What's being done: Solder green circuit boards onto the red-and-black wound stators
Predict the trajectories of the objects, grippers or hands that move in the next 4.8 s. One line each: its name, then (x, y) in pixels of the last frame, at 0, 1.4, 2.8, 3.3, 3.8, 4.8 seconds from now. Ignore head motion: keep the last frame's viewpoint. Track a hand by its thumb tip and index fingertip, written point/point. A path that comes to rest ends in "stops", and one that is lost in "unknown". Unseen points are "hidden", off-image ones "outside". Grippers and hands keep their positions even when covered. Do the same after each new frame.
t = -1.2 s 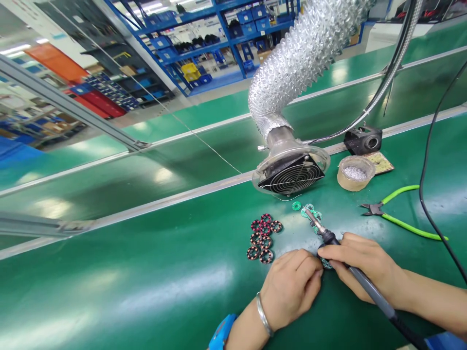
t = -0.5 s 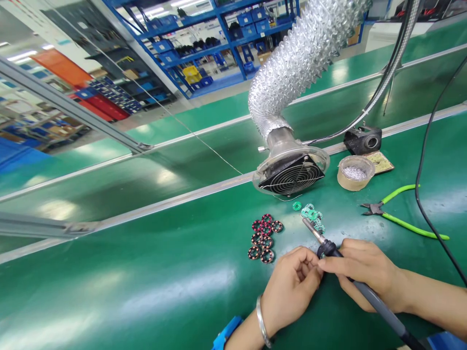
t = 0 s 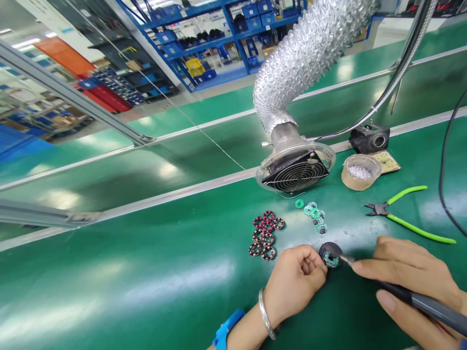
soldering iron: (409, 297) (390, 267) (354, 279) (383, 289) (393, 301) (362, 269)
left hand: (323, 271)/(322, 276) (330, 278)/(324, 259) (323, 263)/(323, 272) (316, 270)/(321, 274) stops
right hand: (382, 286)/(356, 272) (378, 268)/(358, 255) (341, 275)/(321, 266) (366, 280)/(341, 262) (378, 294)/(358, 292) (346, 263)/(329, 255)

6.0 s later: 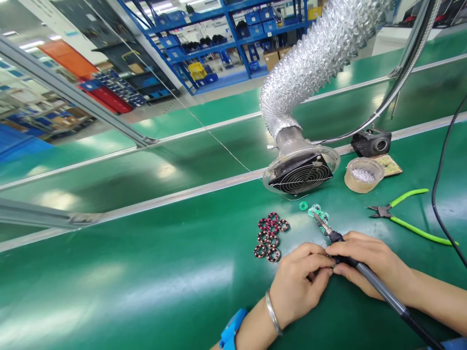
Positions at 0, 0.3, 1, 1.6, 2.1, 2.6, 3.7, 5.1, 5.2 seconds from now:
soldering iron: (360, 266) (364, 260) (370, 238) (358, 236) (352, 236) (360, 240) (362, 248) (357, 268) (356, 270)
stator with green circuit board: (332, 261) (335, 261) (344, 307) stops
red-and-black wound stator: (284, 226) (284, 226) (285, 226) (334, 259) (338, 258) (337, 259) (337, 258) hidden hidden
round green circuit board: (326, 230) (326, 230) (326, 230) (326, 230) (330, 228) (344, 242) (347, 245) (330, 261) (330, 262)
left hand: (328, 269)/(339, 268) (336, 274)/(340, 275) (283, 233)/(288, 220) (337, 266)/(336, 256) (321, 262)/(326, 273) (330, 265)/(342, 263) (323, 261)/(332, 255) (322, 262)/(330, 259) (321, 260)/(329, 260)
right hand: (340, 264)/(327, 254) (349, 258)/(332, 250) (354, 231)/(345, 228) (343, 229)/(336, 223) (340, 230)/(332, 226) (348, 240)/(339, 238) (354, 246)/(341, 245) (339, 264)/(327, 263) (340, 263)/(326, 262)

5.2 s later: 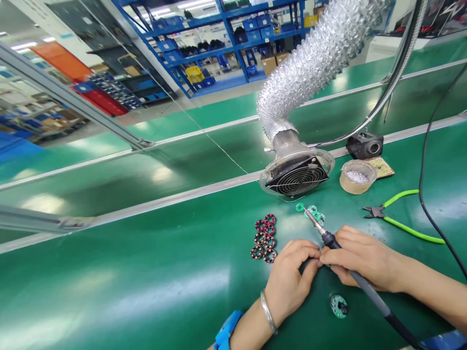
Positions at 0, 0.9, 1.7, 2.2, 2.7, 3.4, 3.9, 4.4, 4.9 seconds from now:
soldering iron: (350, 268) (352, 266) (354, 273) (385, 283) (387, 294) (385, 278) (390, 297) stops
left hand: (317, 260)/(324, 260) (322, 265)/(325, 266) stops
right hand: (336, 262)/(322, 262) (342, 263)/(319, 259) (345, 267)/(324, 265) (374, 283)/(351, 268) (371, 289)/(354, 283) (378, 279)/(357, 265) (377, 291)/(357, 286) stops

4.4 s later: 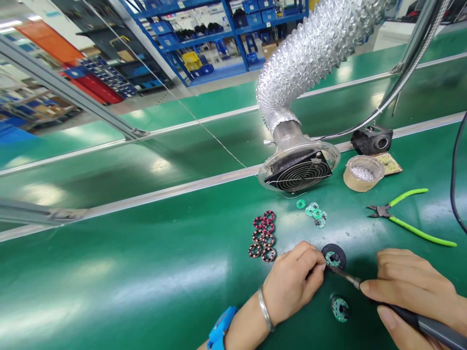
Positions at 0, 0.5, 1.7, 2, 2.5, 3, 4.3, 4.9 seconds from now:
soldering iron: (399, 311) (399, 313) (371, 275) (360, 272) (360, 279) (360, 289) (398, 286) (417, 226)
right hand: (383, 303)/(364, 300) (384, 300)/(363, 299) (352, 263)/(336, 258) (346, 259)/(327, 260) (345, 267)/(323, 263) (346, 276)/(322, 271) (381, 287)/(362, 285) (388, 223)/(386, 207)

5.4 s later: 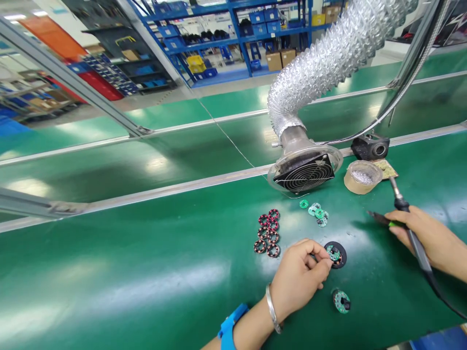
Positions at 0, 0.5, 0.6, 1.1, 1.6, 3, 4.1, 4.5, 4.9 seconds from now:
soldering iron: (412, 236) (380, 279) (380, 279) (379, 280) (411, 224) (386, 265) (363, 258) (359, 258) (361, 270)
green-handled cutting pliers: (391, 224) (361, 268) (361, 268) (360, 268) (393, 209) stops
left hand: (330, 262)/(327, 263) (330, 264)/(326, 265) (330, 265)/(326, 265) (330, 266)/(327, 265) (327, 260)/(326, 266) (319, 264)/(324, 269) (341, 267)/(336, 259) (330, 265)/(331, 266) (331, 262)/(326, 268)
right hand: (392, 229)/(384, 221) (367, 266)/(353, 262) (366, 267)/(352, 263) (365, 271)/(350, 265) (391, 217)/(387, 205) (371, 258)/(358, 263) (343, 252)/(331, 246) (343, 254)/(329, 252) (346, 259)/(328, 259)

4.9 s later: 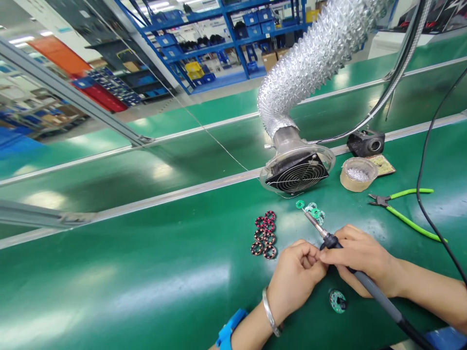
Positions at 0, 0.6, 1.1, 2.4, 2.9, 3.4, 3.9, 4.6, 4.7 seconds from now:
soldering iron: (354, 270) (358, 275) (372, 265) (379, 281) stops
left hand: (327, 262)/(321, 269) (322, 261)/(321, 268) (319, 261)/(321, 270) (318, 263)/(322, 269) stops
right hand: (340, 260)/(321, 260) (342, 265)/(321, 259) (354, 258)/(334, 241) (370, 275)/(354, 276) (369, 275)/(353, 276) (372, 279)/(352, 277) (370, 278)/(352, 278) (371, 277)/(353, 274) (371, 275)/(353, 274)

